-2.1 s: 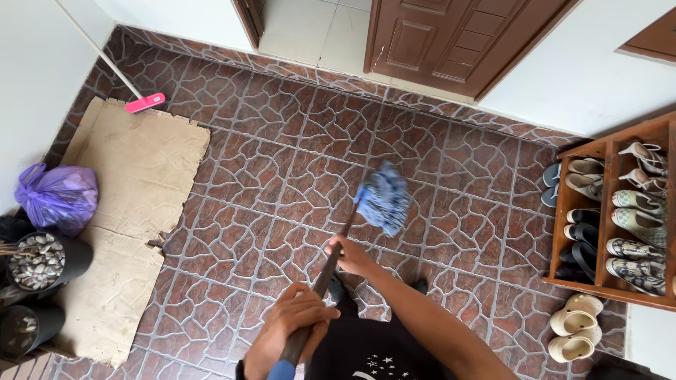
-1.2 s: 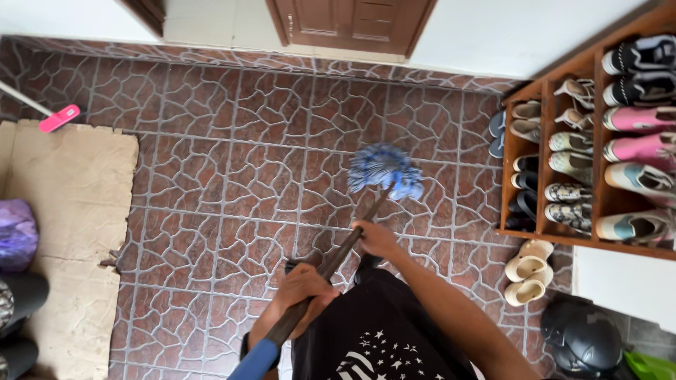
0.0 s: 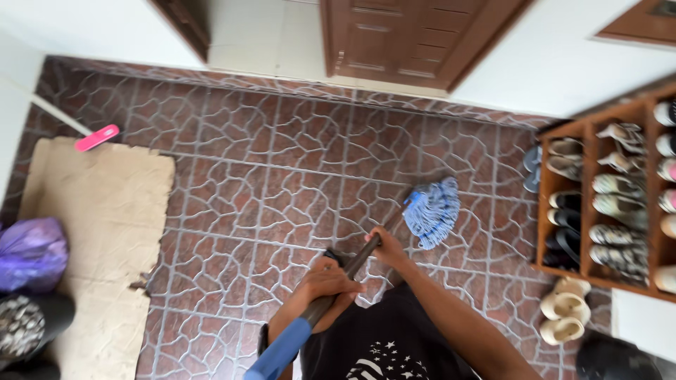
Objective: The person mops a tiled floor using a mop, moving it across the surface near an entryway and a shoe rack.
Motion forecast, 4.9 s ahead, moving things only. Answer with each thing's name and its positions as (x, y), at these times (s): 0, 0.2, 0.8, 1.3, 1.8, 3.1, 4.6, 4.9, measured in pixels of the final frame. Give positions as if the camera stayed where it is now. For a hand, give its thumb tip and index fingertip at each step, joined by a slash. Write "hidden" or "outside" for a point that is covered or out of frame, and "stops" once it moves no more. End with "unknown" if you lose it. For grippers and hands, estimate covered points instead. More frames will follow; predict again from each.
blue string mop with long handle: (413, 201) (376, 182) (388, 170) (495, 175) (505, 163) (384, 121) (373, 129) (327, 135)
left hand: (354, 294)/(362, 291) (325, 293)/(336, 287) (373, 286)/(376, 279) (457, 267)/(461, 265) (442, 247)/(442, 246) (383, 219)/(387, 201) (309, 209)/(313, 203) (261, 223)/(258, 214)
right hand: (364, 237)/(371, 234) (335, 232)/(342, 231) (342, 234)/(347, 230) (430, 221)/(434, 218) (438, 208)/(441, 202) (347, 187)/(359, 185) (331, 181)/(339, 176) (293, 194)/(303, 193)

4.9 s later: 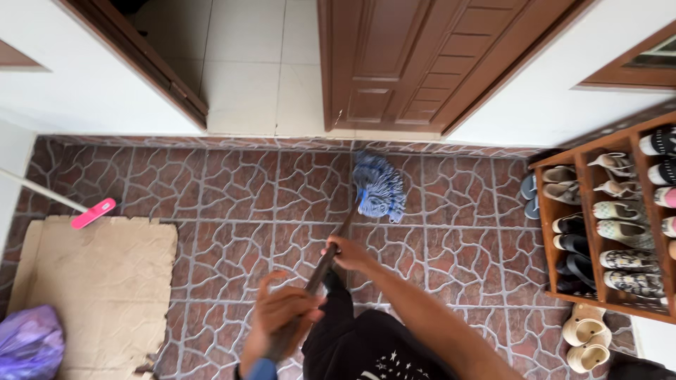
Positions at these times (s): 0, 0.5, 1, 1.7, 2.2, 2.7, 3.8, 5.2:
blue string mop with long handle: (361, 196) (441, 246) (511, 304) (369, 293) (289, 229) (330, 206) (308, 175) (358, 200)
left hand: (322, 312)/(319, 304) (368, 333)/(371, 327) outside/(419, 378) outside outside (284, 314)/(285, 308) (246, 260)/(249, 253) (264, 298)/(270, 284)
right hand: (322, 252)/(331, 249) (382, 273)/(381, 270) (433, 311)/(433, 303) (335, 319)/(333, 312) (287, 274)/(290, 271) (307, 253)/(315, 250) (297, 219)/(306, 217) (320, 241)/(325, 241)

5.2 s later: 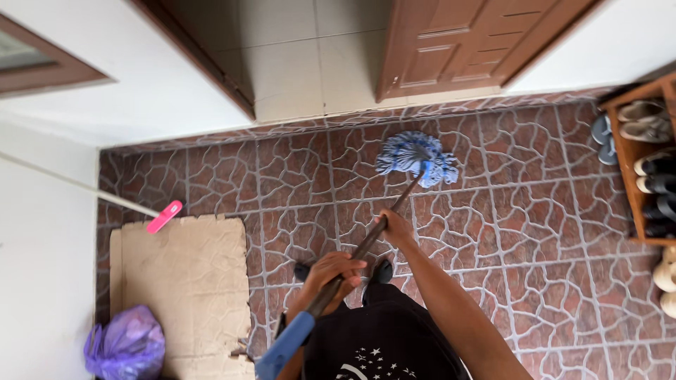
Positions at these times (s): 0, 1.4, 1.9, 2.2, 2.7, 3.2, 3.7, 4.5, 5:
blue string mop with long handle: (423, 170) (277, 168) (363, 157) (366, 168) (271, 182) (116, 202) (180, 178) (252, 159) (134, 173)
left hand: (362, 280)/(364, 266) (169, 273)/(175, 262) (282, 273)/(289, 265) (274, 279)/(280, 278) (136, 293)/(138, 292) (30, 332)/(26, 323) (98, 293)/(89, 287) (150, 265)/(153, 261) (4, 286)/(2, 278)
right hand: (375, 219)/(380, 218) (240, 213)/(250, 216) (336, 206)/(341, 201) (326, 216)/(335, 209) (240, 222)/(250, 222) (145, 254)/(158, 249) (194, 234)/(206, 229) (255, 214)/(253, 199) (165, 226)/(169, 216)

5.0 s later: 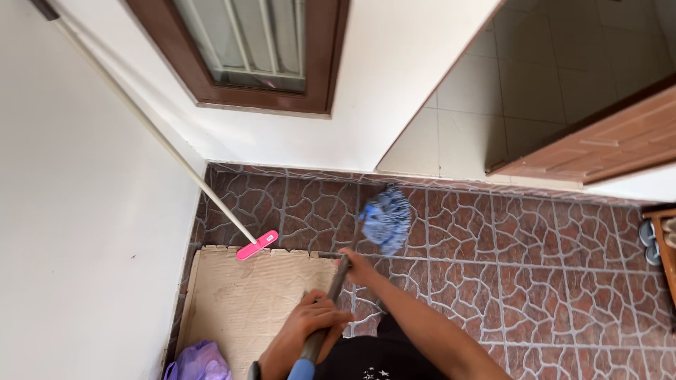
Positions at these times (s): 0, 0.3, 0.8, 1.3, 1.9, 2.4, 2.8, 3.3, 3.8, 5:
blue string mop with long handle: (369, 214) (309, 213) (344, 244) (445, 234) (480, 250) (376, 277) (381, 321) (479, 329) (556, 345) outside
left hand: (343, 326)/(353, 318) (316, 353)/(325, 343) outside/(349, 375) (449, 365)/(453, 361) (422, 364)/(428, 365) outside outside outside outside outside
right hand: (333, 262)/(336, 251) (292, 273)/(296, 266) (311, 295)/(318, 289) (388, 278)/(392, 275) (408, 285)/(416, 285) (329, 316)/(338, 314) (331, 352)/(341, 346) (414, 354)/(417, 351) (471, 365)/(478, 348) outside

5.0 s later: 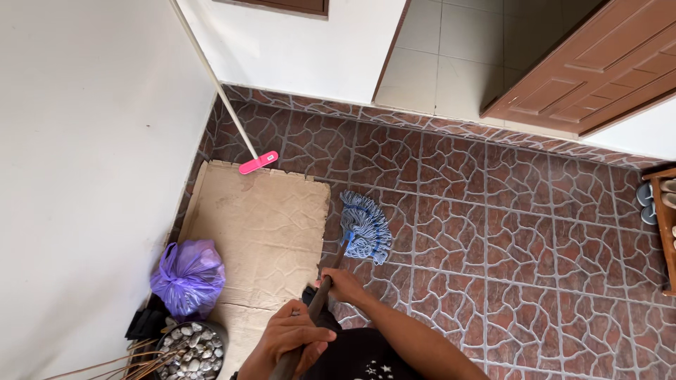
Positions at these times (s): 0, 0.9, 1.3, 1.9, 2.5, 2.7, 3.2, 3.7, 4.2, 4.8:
blue string mop with long handle: (350, 234) (506, 267) (473, 285) (331, 294) (394, 323) (443, 328) (521, 361) (413, 360) outside outside
left hand: (329, 341)/(330, 336) outside outside outside outside outside outside outside outside outside
right hand: (315, 283)/(326, 282) (438, 301)/(444, 297) (400, 307)/(409, 304) (293, 331)/(302, 327) (346, 349)/(351, 344) (391, 351)/(390, 344) (439, 377)/(444, 356) (351, 376)/(363, 366) outside outside

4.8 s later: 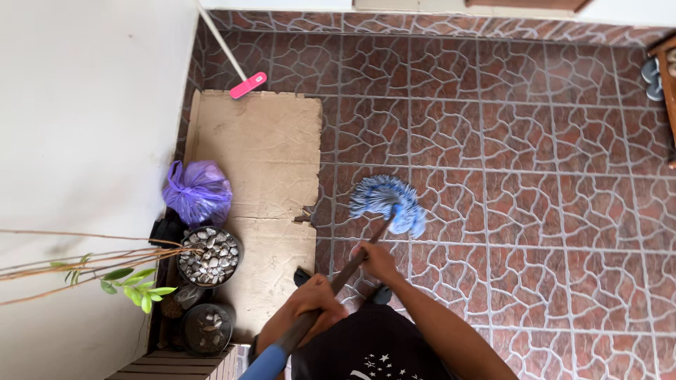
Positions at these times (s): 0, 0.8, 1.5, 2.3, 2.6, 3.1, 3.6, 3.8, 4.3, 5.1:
blue string mop with long handle: (394, 212) (422, 228) (292, 247) (492, 290) (547, 311) (452, 271) (298, 218) (315, 227) (411, 221) (473, 218)
left hand: (342, 318)/(341, 315) (338, 303)/(343, 299) (216, 343)/(219, 335) (433, 339)/(436, 336) (477, 354)/(484, 350) (365, 315)/(376, 310) (241, 312)/(242, 304) (232, 303)/(228, 294) (353, 290)/(355, 275) (411, 288)/(415, 286)
right hand: (353, 254)/(358, 252) (376, 268)/(374, 254) (258, 291)/(273, 291) (430, 303)/(425, 295) (473, 320)/(477, 309) (390, 277)/(398, 276) (269, 259)/(278, 256) (277, 263)/(285, 259) (365, 262)/(365, 254) (418, 249)/(424, 246)

